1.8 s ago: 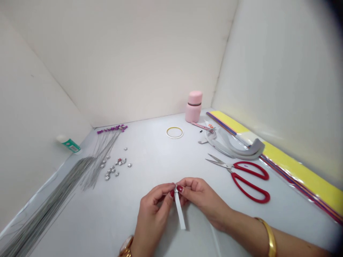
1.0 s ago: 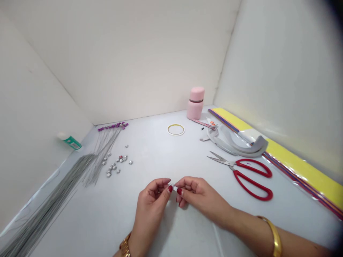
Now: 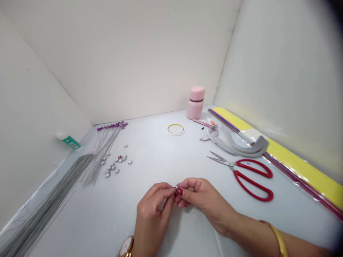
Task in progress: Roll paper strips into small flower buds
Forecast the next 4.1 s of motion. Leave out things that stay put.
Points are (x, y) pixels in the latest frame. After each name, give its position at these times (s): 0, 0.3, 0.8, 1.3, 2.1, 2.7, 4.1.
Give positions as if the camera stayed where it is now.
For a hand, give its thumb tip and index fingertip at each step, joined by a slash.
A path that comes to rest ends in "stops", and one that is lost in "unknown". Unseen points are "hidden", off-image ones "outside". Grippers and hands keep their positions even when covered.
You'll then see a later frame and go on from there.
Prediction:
left hand: (171, 196)/(177, 193) (173, 190)/(175, 187) (175, 190)/(176, 191) (172, 191)/(175, 191) (173, 189)/(176, 190) (173, 190)/(174, 198) (170, 189)/(172, 190)
right hand: (177, 190)/(176, 192) (178, 188)/(175, 189) (178, 188)/(178, 195) (178, 191)/(175, 197) (176, 191)/(173, 194) (176, 194)/(176, 203) (176, 192)/(176, 195)

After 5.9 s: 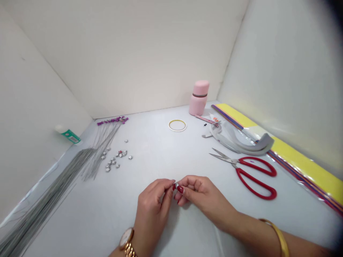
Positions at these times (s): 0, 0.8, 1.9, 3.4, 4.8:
left hand: (172, 189)/(179, 186) (175, 186)/(176, 187) (177, 185)/(181, 193) (173, 192)/(181, 189) (174, 193)/(179, 190)

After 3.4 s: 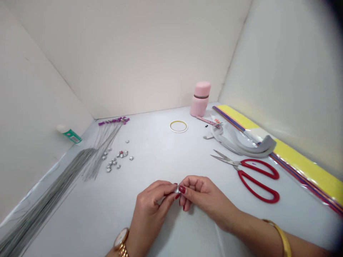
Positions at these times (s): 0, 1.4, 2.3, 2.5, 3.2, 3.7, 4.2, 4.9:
left hand: (174, 194)/(182, 191) (175, 195)/(181, 192) (175, 194)/(181, 188) (175, 195)/(183, 191) (176, 194)/(180, 185) (174, 186)/(179, 196) (176, 190)/(179, 186) (176, 187)/(177, 196)

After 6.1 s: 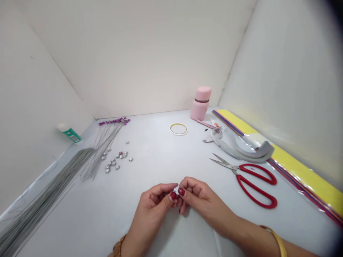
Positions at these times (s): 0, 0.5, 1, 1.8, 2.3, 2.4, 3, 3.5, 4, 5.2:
light gray paper strip: (176, 191) (177, 191) (176, 193) (177, 194) (178, 196) (176, 196) (178, 198) (176, 195) (176, 196) (176, 193)
left hand: (177, 193)/(179, 188) (179, 194)/(179, 188) (174, 190)/(179, 190) (174, 193)/(179, 192) (175, 196)/(181, 195) (175, 195)/(181, 194) (178, 195)/(183, 199) (174, 192)/(178, 192) (175, 194)/(180, 196) (175, 190)/(178, 191)
right hand: (179, 189)/(181, 197) (180, 193)/(178, 191) (179, 195)/(179, 198) (178, 193)/(180, 197) (182, 197)/(179, 200) (181, 196)/(179, 199) (179, 193)/(182, 186) (178, 192)/(179, 199) (177, 196)/(181, 203) (177, 192)/(177, 197)

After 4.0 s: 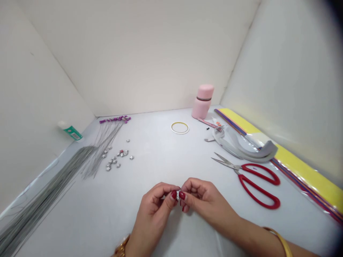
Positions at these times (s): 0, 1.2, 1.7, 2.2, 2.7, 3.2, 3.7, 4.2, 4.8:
left hand: (177, 193)/(182, 195) (177, 189)/(180, 190) (177, 190)/(181, 191) (178, 194)/(185, 196) (178, 195)/(188, 188) (178, 192)/(184, 188) (178, 191)/(180, 204) (180, 196)/(179, 208) (179, 191)/(181, 203)
right hand: (178, 196)/(182, 202) (179, 191)/(178, 196) (179, 191)/(179, 197) (180, 194)/(183, 198) (182, 188)/(183, 199) (180, 192)/(181, 206) (181, 183)/(179, 205) (181, 186)/(180, 213) (180, 186)/(180, 207)

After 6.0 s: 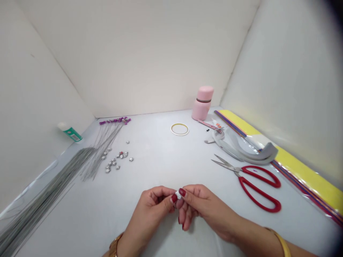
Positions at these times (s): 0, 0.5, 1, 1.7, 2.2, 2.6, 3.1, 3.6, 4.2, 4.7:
light gray paper strip: (178, 195) (177, 197) (178, 194) (178, 197) (177, 195) (179, 203) (177, 194) (177, 196) (179, 194) (179, 192)
left hand: (179, 195)/(181, 204) (179, 197)/(180, 206) (178, 193)/(182, 204) (179, 197)/(180, 209) (178, 195)/(177, 207) (181, 201)/(179, 211) (178, 194)/(179, 205) (181, 197)/(179, 208) (177, 195)/(183, 198) (177, 195)/(182, 197)
right hand: (181, 186)/(178, 208) (180, 188)/(179, 210) (180, 187)/(180, 207) (180, 191)/(181, 212) (180, 192)/(180, 211) (180, 195)/(180, 221) (180, 190)/(179, 209) (179, 195)/(179, 214) (180, 190)/(180, 209) (180, 190)/(179, 207)

